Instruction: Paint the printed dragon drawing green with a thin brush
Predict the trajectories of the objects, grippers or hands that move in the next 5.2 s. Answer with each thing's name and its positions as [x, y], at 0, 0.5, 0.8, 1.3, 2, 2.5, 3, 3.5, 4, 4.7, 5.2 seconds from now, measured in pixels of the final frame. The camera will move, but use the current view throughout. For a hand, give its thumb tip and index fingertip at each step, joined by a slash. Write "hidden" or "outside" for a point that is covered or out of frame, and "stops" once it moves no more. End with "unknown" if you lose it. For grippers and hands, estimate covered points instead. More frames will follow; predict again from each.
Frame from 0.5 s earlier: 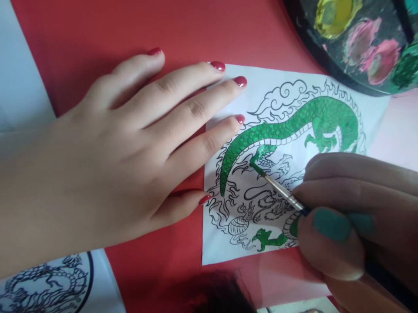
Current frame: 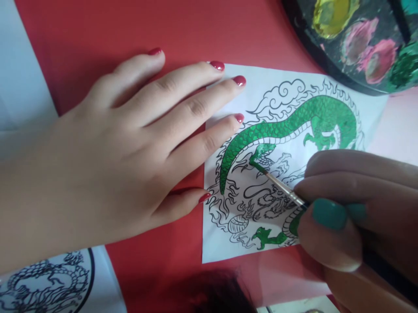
left hand: [189, 199]/[237, 122] [206, 187]/[243, 121] [209, 191]/[255, 130] [208, 190]/[238, 129] [239, 183]/[272, 111] [232, 172]/[285, 108] [227, 166]/[279, 112] [228, 166]/[282, 112] [231, 166]/[282, 113] [228, 164]/[273, 112] [227, 164]/[272, 115]

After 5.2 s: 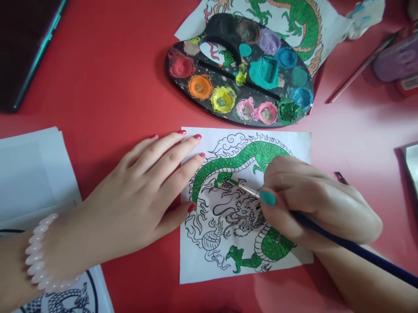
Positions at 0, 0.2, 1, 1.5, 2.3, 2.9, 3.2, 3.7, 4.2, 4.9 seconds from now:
long blue paintbrush: [325, 233] [330, 238] [360, 259] [340, 247] [331, 241] [329, 245] [332, 250] [383, 283] hidden hidden
left hand: [188, 197]/[205, 161] [189, 197]/[207, 161] [189, 202]/[209, 162] [188, 200]/[207, 162] [191, 202]/[207, 163] [190, 202]/[206, 164] [190, 202]/[206, 162] [190, 201]/[205, 160] [191, 206]/[204, 161] [192, 201]/[205, 156]
right hand: [258, 190]/[295, 220] [256, 188]/[296, 222] [255, 188]/[297, 222] [251, 191]/[294, 221] [252, 192]/[293, 220] [246, 196]/[288, 224] [247, 196]/[287, 226] [261, 201]/[302, 233] [248, 192]/[287, 225] [261, 206]/[302, 246]

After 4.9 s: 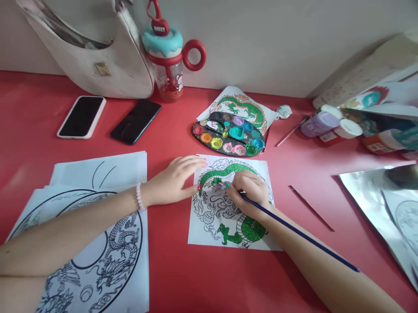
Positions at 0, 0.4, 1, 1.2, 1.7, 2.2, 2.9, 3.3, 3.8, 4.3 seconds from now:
long blue paintbrush: [289, 226] [290, 221] [291, 218] [292, 217] [292, 215] [294, 214] stops
black smartphone with teal edge: [136, 121] [136, 121] [140, 116] [143, 116] [145, 124] stops
left hand: [200, 184]/[207, 165] [172, 141]/[172, 127] [155, 123]/[136, 111] [161, 120]/[138, 106] [144, 128]/[138, 101] [143, 119]/[138, 103] [144, 133]/[143, 106] [144, 132]/[141, 105] [148, 136]/[144, 106] [146, 129]/[142, 104]

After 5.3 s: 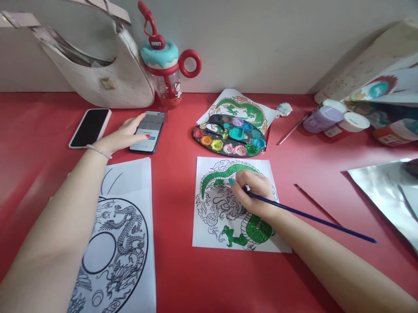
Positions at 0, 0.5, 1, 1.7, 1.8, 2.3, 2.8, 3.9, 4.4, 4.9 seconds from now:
left hand: [149, 136]/[144, 114] [143, 129]/[146, 113] [142, 130]/[146, 114] [141, 130]/[149, 119] [141, 131]/[150, 120] [141, 129]/[147, 117] [141, 129]/[151, 121] [139, 128]/[152, 124] [141, 128]/[151, 120] [141, 128]/[151, 120]

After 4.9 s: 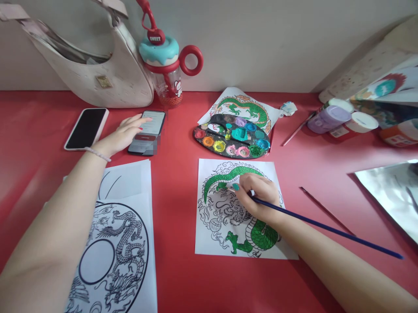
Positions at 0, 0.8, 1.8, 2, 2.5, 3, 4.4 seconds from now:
left hand: [140, 128]/[150, 120] [139, 129]/[150, 120] [146, 127]/[143, 112] [147, 127]/[148, 113] [138, 122]/[144, 115] [144, 123]/[152, 123] [152, 129]/[144, 110]

